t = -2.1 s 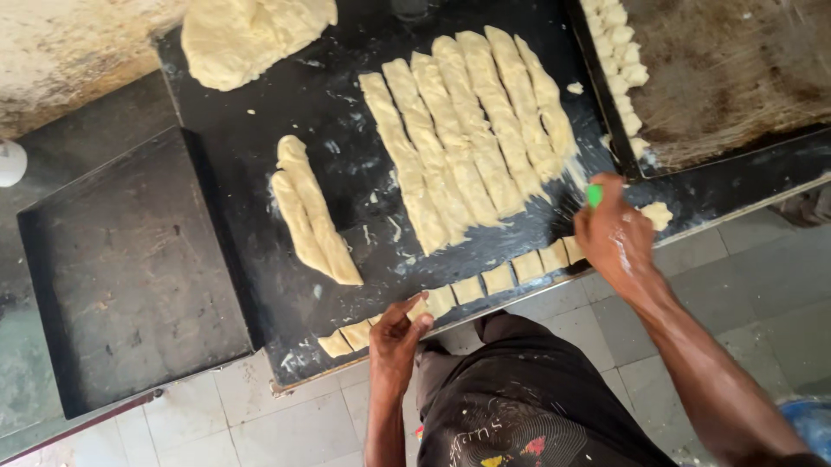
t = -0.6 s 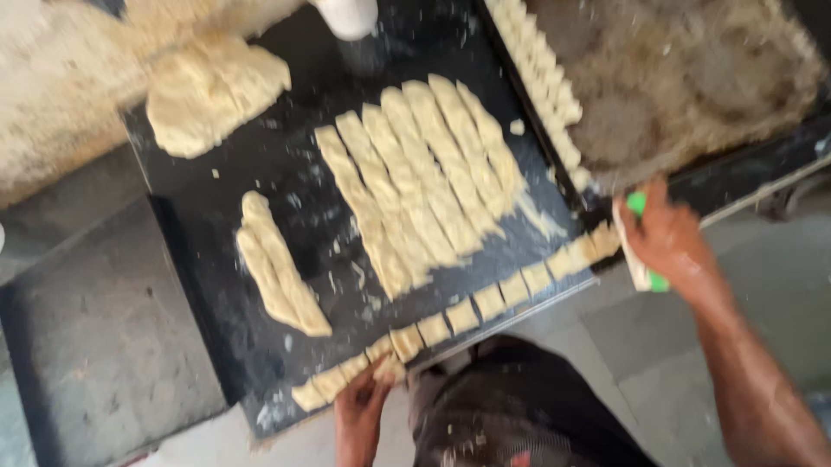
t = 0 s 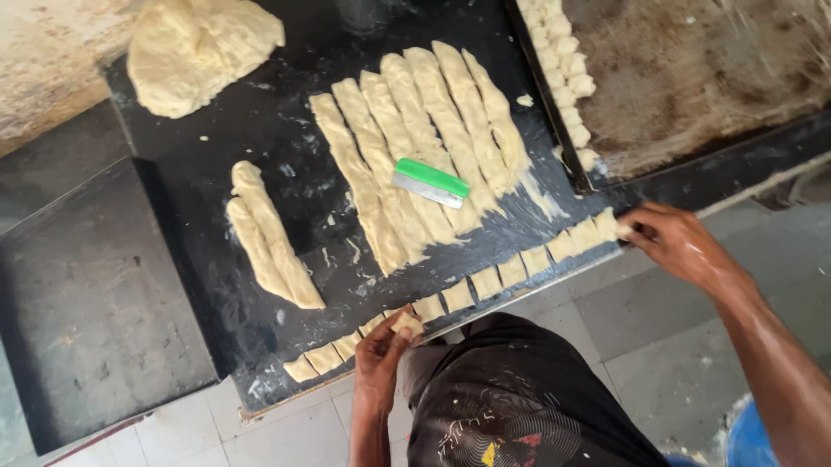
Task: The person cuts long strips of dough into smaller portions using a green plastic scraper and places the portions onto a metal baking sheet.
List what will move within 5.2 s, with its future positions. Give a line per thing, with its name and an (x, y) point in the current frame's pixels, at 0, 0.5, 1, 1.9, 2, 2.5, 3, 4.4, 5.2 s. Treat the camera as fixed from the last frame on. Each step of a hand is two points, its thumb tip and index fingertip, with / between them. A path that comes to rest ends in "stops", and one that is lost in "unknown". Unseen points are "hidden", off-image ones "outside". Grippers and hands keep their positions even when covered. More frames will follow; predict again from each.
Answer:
small dough piece: (408, 324) (437, 304) (410, 302) (420, 289) (424, 276) (544, 179) (588, 121) stops
small dough piece: hidden hidden hidden hidden hidden hidden (562, 254) (326, 292) (392, 266)
left hand: (408, 329)/(406, 307) (443, 314)/(441, 287) (419, 306)/(416, 287) (425, 298)/(417, 275) (432, 287)/(422, 259) (530, 208)/(528, 178) (575, 255)/(574, 229) (322, 304)/(318, 285) (388, 281)/(377, 253)
right hand: (631, 231)/(626, 215) (531, 192)/(525, 177) (510, 264)/(502, 253) (441, 291)/(430, 268) (444, 277)/(435, 269) (550, 196)/(543, 181) (637, 143)/(635, 129) (396, 288)/(389, 276) (400, 279)/(403, 263)

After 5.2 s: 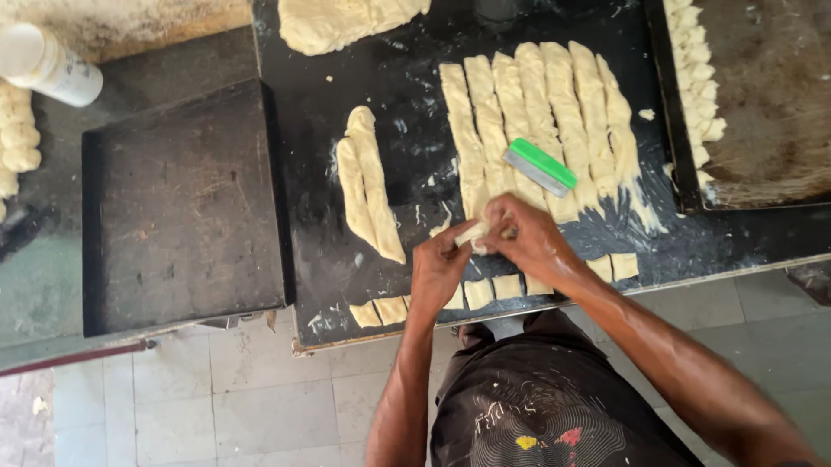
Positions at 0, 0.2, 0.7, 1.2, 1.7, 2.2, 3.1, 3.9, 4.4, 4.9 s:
small dough piece: (473, 235) (490, 254) (548, 251) (613, 235) (689, 166) (679, 173) stops
small dough piece: hidden hidden hidden hidden (608, 265) (591, 257) (543, 267) (549, 273) (613, 256) (691, 190)
left hand: (470, 246)/(463, 218) (491, 262)/(489, 235) (554, 265)/(551, 240) (608, 244)/(605, 234) (617, 209)/(628, 193) (583, 263)/(590, 256) (531, 285)/(530, 250) (540, 280)/(551, 259) (592, 257)/(602, 246) (579, 247)/(590, 227)
right hand: (484, 246)/(489, 232) (500, 256)/(500, 243) (562, 259)/(555, 244) (633, 236)/(621, 215) (696, 167)/(694, 161) (615, 219)/(613, 201) (570, 277)/(568, 246) (567, 288)/(563, 268) (616, 281)/(608, 257) (696, 189)/(690, 180)

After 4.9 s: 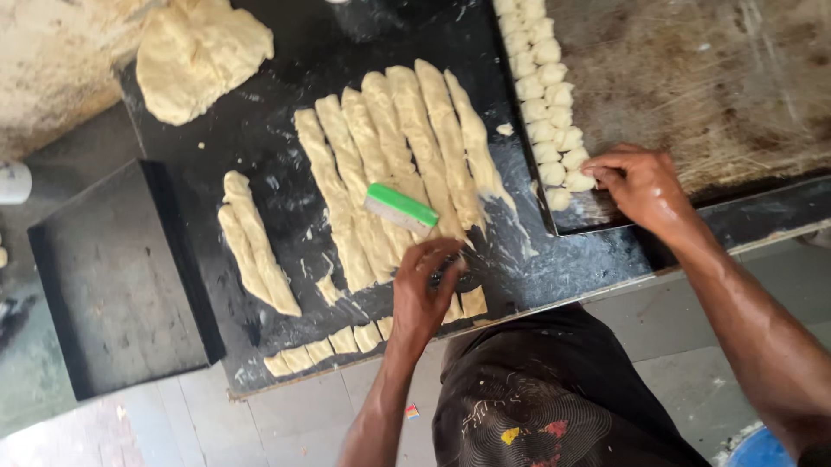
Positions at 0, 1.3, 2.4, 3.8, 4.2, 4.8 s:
small dough piece: (579, 180) (554, 192) stops
small dough piece: (451, 309) (425, 309) (474, 286) (559, 214) stops
small dough piece: (474, 302) hidden hidden (430, 308) (432, 304) (468, 277)
left hand: (458, 270)/(463, 249) (435, 313)/(448, 287) (465, 278)/(481, 266) (407, 320)/(419, 299) (411, 323)/(406, 295) (449, 277)/(467, 266)
right hand: (593, 172)/(584, 164) (437, 326)/(424, 306) (492, 299)/(478, 275) (436, 325)/(413, 316) (432, 315)/(426, 307) (479, 296)/(451, 274)

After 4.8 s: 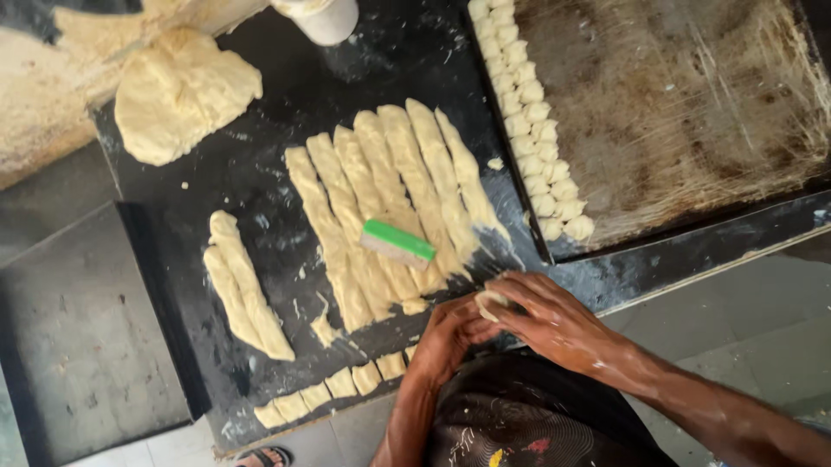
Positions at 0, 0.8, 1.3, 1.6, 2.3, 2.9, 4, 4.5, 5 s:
small dough piece: (490, 305) (526, 32) stops
small dough piece: hidden (433, 388) (410, 333) (401, 328) (438, 354) (507, 383) (535, 31) stops
small dough piece: hidden hidden hidden hidden (394, 370) (394, 370) (394, 370) (380, 357) (383, 317)
left hand: (475, 307)/(492, 295) (370, 361)/(366, 347) (405, 343)/(407, 332) (405, 338)/(401, 321) (426, 358)/(439, 336) (455, 331)/(449, 310) (369, 338)/(367, 329) (378, 367)/(379, 350) (381, 339)/(368, 319)
right hand: (509, 326)/(484, 305) (535, 63)/outside (496, 188)/(495, 188) (446, 257)/(440, 248) (451, 371)/(430, 358) (516, 383)/(496, 366) (531, 49)/outside (453, 287)/(440, 269) (410, 350)/(395, 343)

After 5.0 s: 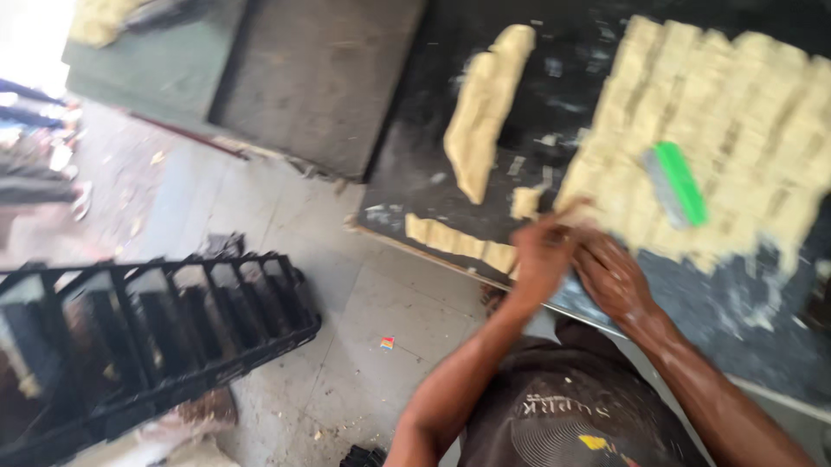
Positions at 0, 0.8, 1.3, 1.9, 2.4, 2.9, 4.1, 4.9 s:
small dough piece: (575, 218) (631, 294) (656, 291) (808, 270) outside hidden hidden hidden
small dough piece: (529, 268) (529, 268) (529, 268) (529, 268) (523, 269) (518, 269) (552, 268) (674, 292)
left hand: (585, 231)/(585, 204) (626, 310)/(647, 267) (656, 309)/(677, 297) (813, 275)/outside (628, 201)/(640, 187) (512, 285)/(529, 272) (552, 280)/(572, 263) (632, 286)/(622, 273)
right hand: (578, 266)/(576, 247) (649, 305)/(653, 283) (689, 312)/(698, 287) outside outside (776, 184)/(788, 165) (569, 310)/(560, 278) (687, 340)/(680, 303)

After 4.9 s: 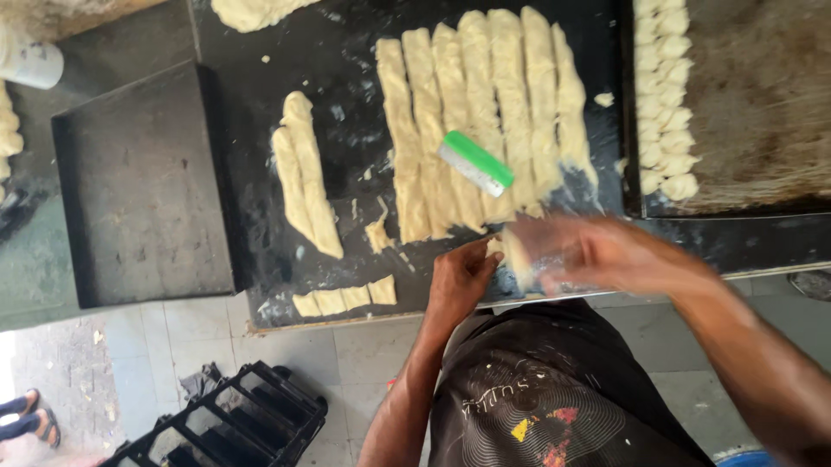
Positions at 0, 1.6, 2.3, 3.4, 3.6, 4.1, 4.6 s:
small dough piece: (517, 257) hidden hidden hidden hidden outside outside
small dough piece: (382, 291) (367, 269) (360, 263) (491, 276) (499, 274) (545, 218) (760, 9)
left hand: (501, 259)/(491, 250) (368, 273)/(370, 258) (365, 268)/(362, 247) (483, 298)/(493, 279) (502, 283)/(500, 254) (535, 230)/(541, 213) (536, 140)/(548, 120)
right hand: (546, 291)/(529, 261) (409, 218)/(406, 209) (414, 259)/(395, 244) (507, 288)/(505, 253) (516, 290)/(510, 283) (559, 251)/(545, 219) (763, 18)/outside

